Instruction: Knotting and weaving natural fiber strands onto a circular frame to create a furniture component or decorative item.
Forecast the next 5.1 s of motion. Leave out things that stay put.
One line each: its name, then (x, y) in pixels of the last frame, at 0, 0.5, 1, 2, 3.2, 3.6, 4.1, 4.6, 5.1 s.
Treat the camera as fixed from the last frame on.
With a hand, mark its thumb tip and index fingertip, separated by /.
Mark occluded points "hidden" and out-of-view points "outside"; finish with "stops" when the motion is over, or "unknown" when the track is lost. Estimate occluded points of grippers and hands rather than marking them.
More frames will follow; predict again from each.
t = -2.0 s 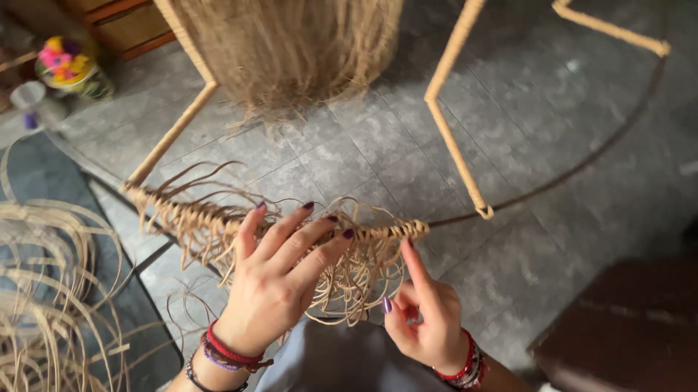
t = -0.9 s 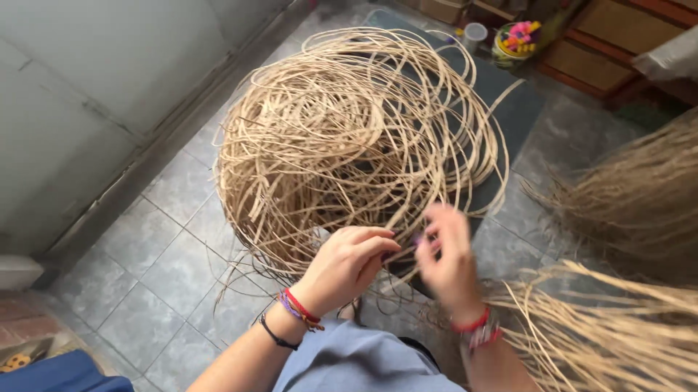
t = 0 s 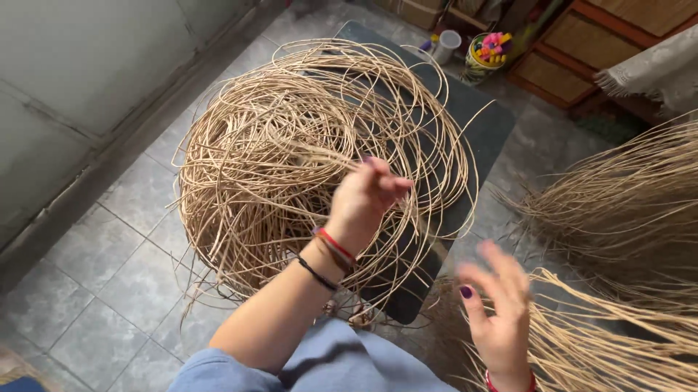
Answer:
tan fiber strand: (376, 174) (423, 233) (432, 250) (428, 271) (454, 255) (457, 262) (449, 261) (443, 270) (424, 327)
left hand: (370, 162)/(389, 172) (390, 176)/(412, 189) (426, 213)/(446, 237) (420, 196)/(440, 208) (458, 251)/(471, 265) (464, 252)/(477, 270) (449, 231)/(463, 241) (417, 223)/(448, 230) (471, 284)/(470, 316)
right hand: (465, 288)/(464, 278) (462, 282)/(454, 272) (444, 285)/(433, 277) (449, 346)/(438, 356) (454, 308)/(442, 296) (459, 316)/(461, 293) (455, 305)/(446, 292) (449, 320)/(436, 316) (439, 379)/(423, 356)

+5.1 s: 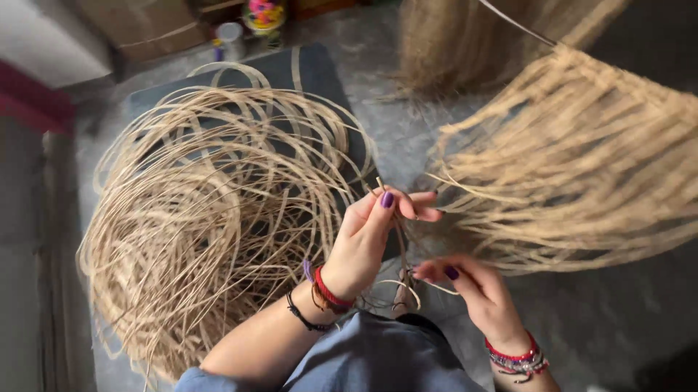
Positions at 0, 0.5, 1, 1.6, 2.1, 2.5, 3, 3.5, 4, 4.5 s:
tan fiber strand: (402, 253) (543, 285) outside outside outside outside outside outside outside outside
left hand: (390, 195)/(413, 215) (486, 188)/(498, 206) (646, 342)/(665, 337) (634, 301)/(644, 301) (670, 292)/(668, 294) outside outside outside outside outside
right hand: (449, 270)/(427, 267) (601, 350)/(577, 348) outside outside outside outside outside outside outside outside

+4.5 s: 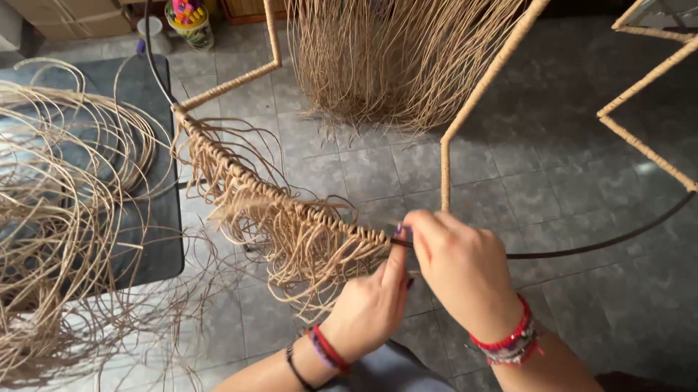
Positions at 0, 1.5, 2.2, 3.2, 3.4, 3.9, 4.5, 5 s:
tan fiber strand: (399, 234) (381, 290) (382, 287) (356, 285) (354, 281) (362, 273) (314, 284) (300, 222)
left hand: (406, 281)/(401, 235) (349, 314)/(378, 253) (332, 275)/(343, 252) (287, 272)/(309, 251) (283, 268)/(271, 244) (269, 286)/(253, 237) (324, 274)/(354, 261) (307, 184)/(328, 197)
right hand: (416, 228)/(414, 230) (401, 278)/(395, 276) (385, 272)/(381, 271) (371, 272)/(361, 266) (369, 276)/(363, 269) (371, 271)/(365, 263) (367, 280)/(361, 264) (367, 278)/(356, 259)

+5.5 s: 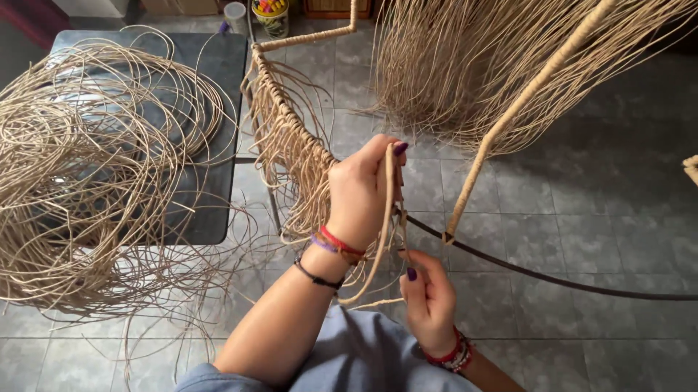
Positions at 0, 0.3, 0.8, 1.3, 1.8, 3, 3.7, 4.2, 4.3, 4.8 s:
tan fiber strand: (389, 207) (403, 246) (362, 265) (366, 268) (351, 291) (374, 260) (321, 286) (363, 307) (357, 295) (357, 295)
left hand: (397, 146)/(400, 168) (353, 245)/(367, 239) (346, 278)/(357, 297) (312, 239)/(341, 254) (341, 141)/(355, 194) (323, 310)/(351, 321) (285, 312)/(304, 331) (389, 267)/(422, 255) (379, 277)/(420, 258) (275, 309)/(284, 288)
right hand: (413, 273)/(406, 256) (400, 277)/(388, 273) (396, 310)/(398, 302) (398, 267)/(377, 266) (396, 266)/(388, 301) (380, 298)/(379, 308) (388, 264)/(392, 267) (412, 234)/(409, 226) (422, 238)/(415, 217) (283, 321)/(263, 300)

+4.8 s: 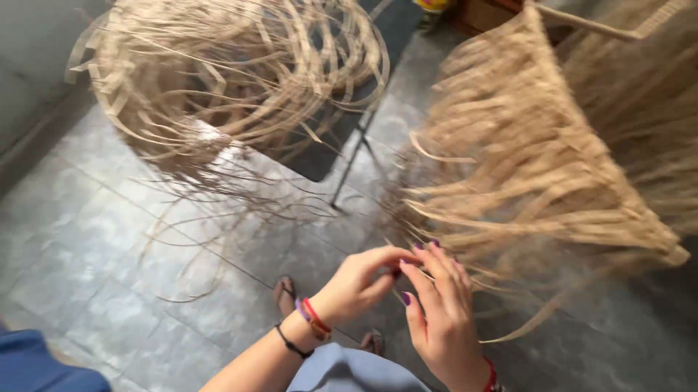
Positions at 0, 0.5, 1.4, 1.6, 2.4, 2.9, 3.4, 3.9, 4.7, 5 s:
tan fiber strand: hidden hidden (232, 32) (221, 19) (307, 25) (294, 20) (305, 30) (315, 37) (315, 59) (332, 81)
left hand: (392, 281)/(413, 266) (207, 170)/(219, 149) (172, 27)/(181, 18) (181, 19)/(202, 27) (303, 58)/(291, 73) outside outside (313, 6)/(320, 32) (319, 48)/(334, 77) (308, 25)/(341, 57)
right hand: (413, 299)/(404, 267) (240, 194)/(232, 163) (231, 48)/(231, 29) (225, 19)/(222, 16) (293, 37)/(301, 30) (324, 81)/(315, 99) (338, 95)/(329, 104) (339, 105)/(341, 98) (331, 121)/(336, 110) (343, 133)/(340, 133)

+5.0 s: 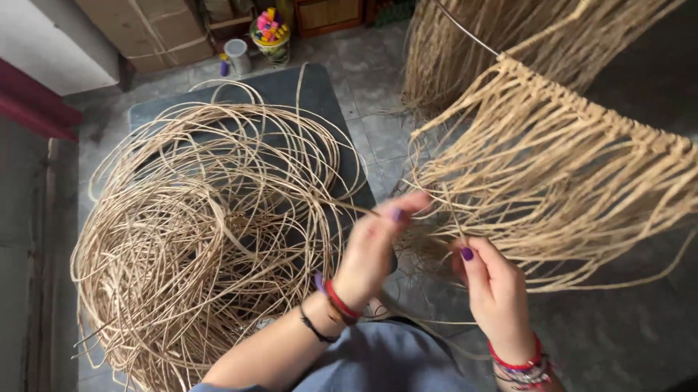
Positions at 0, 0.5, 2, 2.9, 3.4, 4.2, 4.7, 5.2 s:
tan fiber strand: (425, 226) (496, 285) outside outside (693, 342) (668, 348) (692, 285) outside
left hand: (394, 213)/(425, 206) (484, 258)/(492, 277) (662, 309)/(680, 268) (613, 336)/(626, 332) (617, 342)/(612, 340) (663, 362)/(664, 320) (669, 274)/(651, 271) outside/(696, 250)
right hand: (467, 254)/(454, 252) (511, 308)/(498, 297) outside outside outside (681, 347)/(694, 358) outside outside

